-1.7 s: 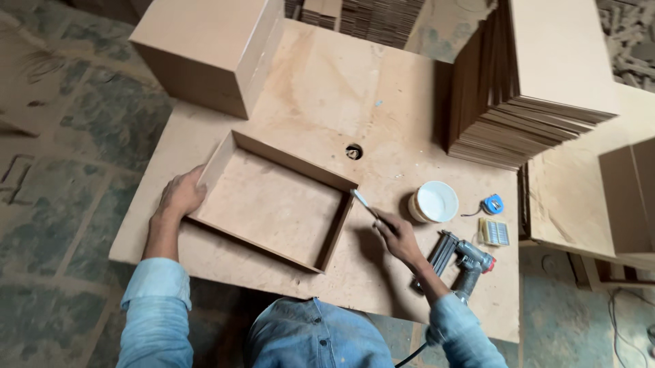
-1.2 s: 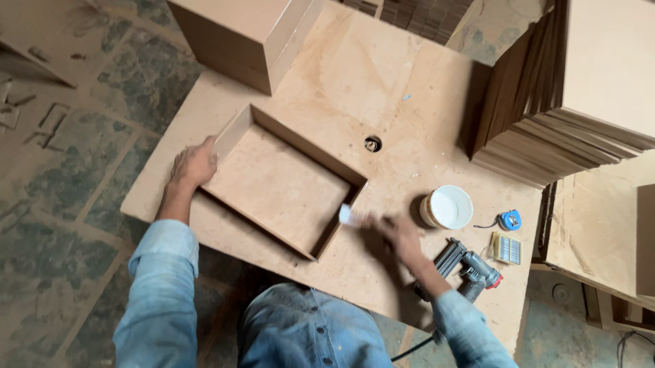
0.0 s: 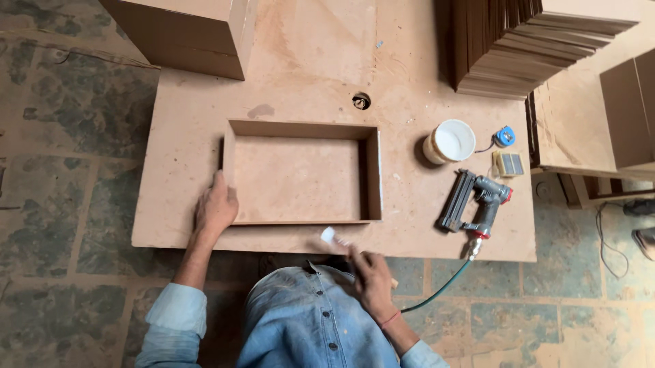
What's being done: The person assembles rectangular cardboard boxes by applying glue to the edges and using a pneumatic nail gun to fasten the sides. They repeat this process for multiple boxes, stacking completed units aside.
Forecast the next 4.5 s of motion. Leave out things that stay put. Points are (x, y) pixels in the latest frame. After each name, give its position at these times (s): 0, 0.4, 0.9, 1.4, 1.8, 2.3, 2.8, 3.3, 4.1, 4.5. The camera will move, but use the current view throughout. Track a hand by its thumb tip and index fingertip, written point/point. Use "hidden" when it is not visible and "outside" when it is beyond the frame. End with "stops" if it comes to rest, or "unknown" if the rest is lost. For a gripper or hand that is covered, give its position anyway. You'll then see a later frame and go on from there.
rectangular brown box frame: (302, 173) (310, 173) (310, 173) (311, 169) (312, 151) (315, 152) (322, 149) (322, 161) stops
wooden-handled glue brush: (354, 256) (349, 235) (262, 248) (325, 252) (380, 236) (331, 256) (315, 251) (402, 217) (276, 243) (417, 225)
left hand: (232, 188)/(224, 174) (223, 177)/(223, 154) (227, 188)/(247, 148) (227, 192)/(239, 152) (322, 228)/(308, 226) (276, 200)/(277, 187) (284, 189)/(281, 162) (322, 201)/(318, 196) (225, 205)/(222, 194) (230, 203)/(230, 194)
right hand: (366, 261)/(364, 239) (345, 258)/(343, 230) (282, 258)/(270, 232) (328, 264)/(328, 242) (380, 246)/(386, 231) (346, 262)/(340, 241) (324, 268)/(313, 240) (392, 232)/(403, 210) (284, 263)/(278, 230) (411, 231)/(415, 214)

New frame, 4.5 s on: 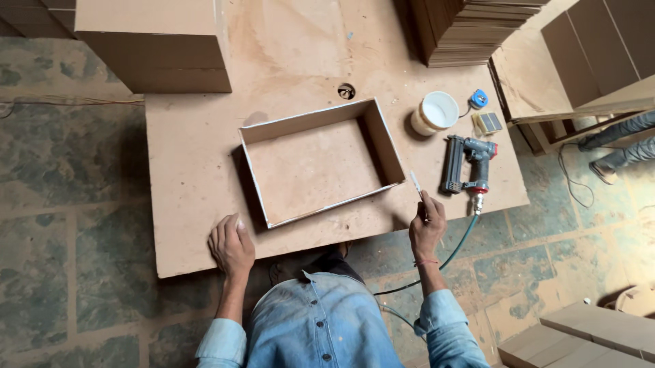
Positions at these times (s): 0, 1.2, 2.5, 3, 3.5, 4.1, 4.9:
rectangular brown box frame: (320, 163) (320, 163) (320, 163) (322, 158) (278, 143) (307, 157) (307, 157)
wooden-handled glue brush: (423, 200) (312, 233) (482, 111) stops
flat brown board panel: hidden outside outside (431, 60) (379, 143) (323, 128) (329, 149)
left hand: (241, 221)/(237, 213) (247, 220)/(242, 214) (330, 178)/(315, 162) (276, 190)/(261, 185) (278, 141)/(248, 127) (364, 192)/(315, 183) (355, 216)/(316, 202)
right hand: (418, 207)/(419, 191) (319, 235)/(307, 220) (522, 28)/(520, 16) (519, 68)/(507, 81) (445, 129)/(440, 129) (380, 135)/(379, 111) (384, 164)/(379, 145)

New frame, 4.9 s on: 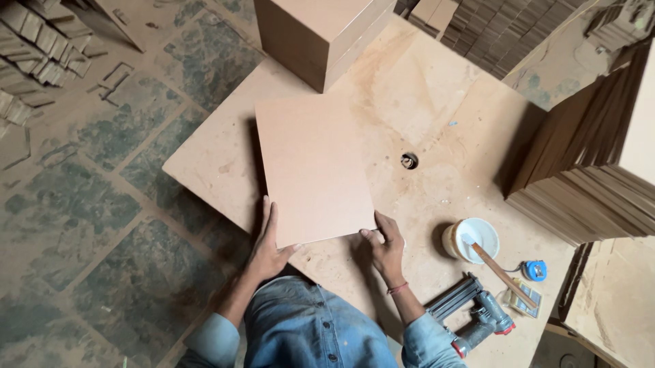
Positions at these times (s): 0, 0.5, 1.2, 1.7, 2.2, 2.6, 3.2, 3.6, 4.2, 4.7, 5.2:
flat brown board panel: (313, 169) (304, 169) (303, 167) (304, 164) (305, 161) (302, 161) (298, 154) (296, 156) (296, 157) (293, 155) (290, 155)
grey and red pneumatic nail gun: (473, 315) (473, 315) (473, 315) (473, 315) (473, 315) (472, 303) (401, 254) (368, 244) (345, 247) (334, 247) (302, 248)
left hand: (296, 243)/(272, 201) (282, 244)/(262, 213) (275, 242)/(264, 214) (279, 242)/(267, 216) (280, 240)/(270, 215) (280, 237)/(270, 213) (281, 235)/(272, 210) (282, 234)/(272, 211) (283, 235)/(275, 211) stops
right hand: (364, 229)/(375, 210) (360, 234)/(364, 217) (364, 232)/(365, 218) (368, 233)/(368, 218) (383, 243)/(387, 222) (468, 312)/(485, 329) (402, 273)/(408, 266) (367, 264)/(378, 254) (351, 275)/(361, 258) (340, 273)/(350, 262) (309, 277)/(318, 260)

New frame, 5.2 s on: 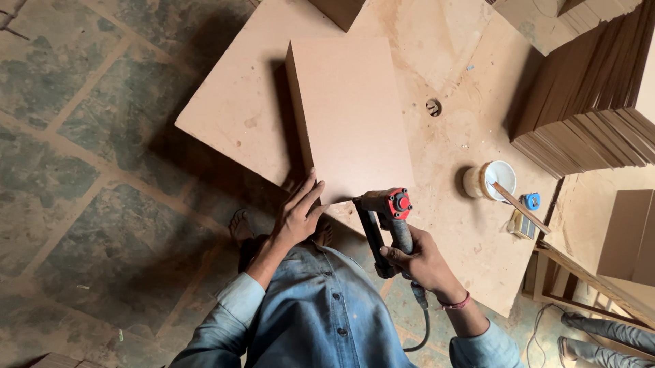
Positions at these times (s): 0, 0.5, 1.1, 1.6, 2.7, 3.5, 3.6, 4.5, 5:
rectangular brown box frame: (345, 125) (348, 124) (350, 127) (371, 169) (380, 176) (386, 181) (388, 181) (391, 176) (393, 176)
flat brown board panel: (351, 120) (354, 118) (357, 122) (381, 165) (390, 173) (395, 177) (396, 177) (398, 172) (399, 171)
grey and red pneumatic nail gun: (387, 225) (364, 228) (336, 242) (418, 275) (453, 284) (409, 261) (395, 252) (357, 231) (338, 215)
left hand: (325, 204)/(321, 182) (307, 219)/(324, 182) (290, 99)/(303, 56) (307, 179)/(308, 145) (322, 191)/(323, 166) (322, 195)/(325, 172) (322, 196)/(325, 172) (321, 192)/(330, 172) (298, 189)/(331, 175)
right hand: (382, 249)/(380, 230) (361, 255)/(359, 239) (333, 272)/(333, 245) (400, 290)/(404, 291) (431, 298)/(438, 294) (390, 280)/(398, 267) (378, 274)/(387, 257) (340, 252)/(349, 248) (324, 240)/(334, 227)

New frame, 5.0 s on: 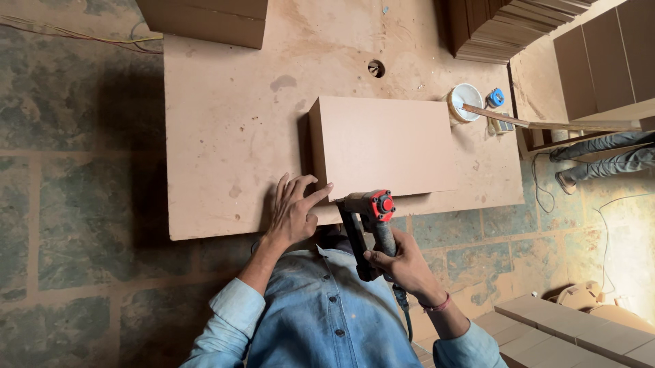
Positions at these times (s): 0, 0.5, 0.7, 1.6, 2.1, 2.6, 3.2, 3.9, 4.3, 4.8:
rectangular brown box frame: (381, 150) (380, 149) (383, 149) (342, 126) (347, 126) (350, 125) (349, 124) (351, 124) (355, 119) (352, 118)
flat brown board panel: (388, 147) (388, 146) (391, 147) (347, 122) (351, 122) (353, 120) (354, 120) (357, 119) stops
grey and red pneumatic nail gun: (368, 227) (366, 227) (379, 230) (446, 205) (449, 196) (440, 200) (432, 201) (408, 211) (391, 218) (360, 227)
left hand: (307, 213)/(329, 185) (308, 210)/(328, 186) (319, 180)/(333, 160) (347, 205)/(328, 186) (352, 203)/(336, 186) (354, 201)/(338, 183) (352, 202)/(338, 183) (348, 203)/(341, 186) (329, 215)/(344, 187) (322, 92)/(315, 58)
right hand: (367, 253)/(366, 234) (364, 252)/(366, 239) (372, 255)/(381, 253) (440, 226)/(444, 221) (445, 215)/(446, 208) (439, 222)/(435, 209) (430, 224)/(431, 217) (410, 237)/(404, 220) (397, 243)/(390, 227) (365, 254)/(361, 235)

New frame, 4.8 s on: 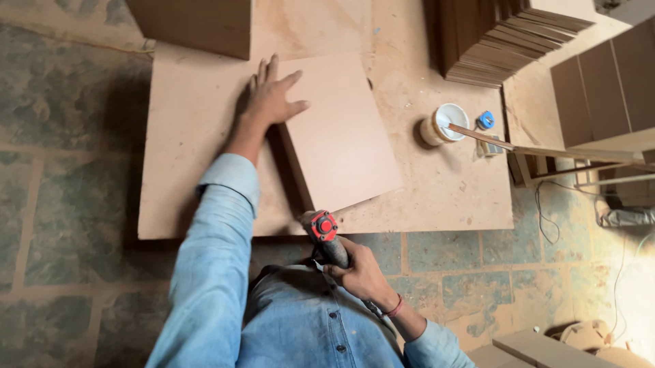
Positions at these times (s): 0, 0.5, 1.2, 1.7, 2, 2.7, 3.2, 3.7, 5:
rectangular brown box frame: (334, 134) (342, 167) (346, 166) (350, 166) (350, 166) (350, 163) (354, 162) (354, 159) (380, 160)
flat brown board panel: (340, 131) (346, 165) (351, 163) (354, 164) (354, 163) (355, 160) (361, 159) (361, 155) (394, 167)
grey and red pneumatic nail gun: (329, 240) (442, 247) (444, 242) (412, 240) (412, 241) (377, 238) (343, 234) (346, 232) (452, 186)
left hand: (304, 108)/(299, 76) (305, 212)/(289, 185) (308, 215)/(292, 191) (307, 215)/(295, 192) (308, 215)/(295, 192) (303, 213)/(297, 193) (297, 211)/(303, 195) (295, 209)/(304, 193) (351, 217)/(311, 177)
right hand: (330, 268)/(329, 248) (432, 263)/(436, 257) (436, 261)/(437, 249) (407, 262)/(412, 259) (406, 261)/(413, 261) (374, 262)/(376, 249) (340, 260)/(340, 240) (343, 258)/(345, 243) (467, 174)/(477, 167)

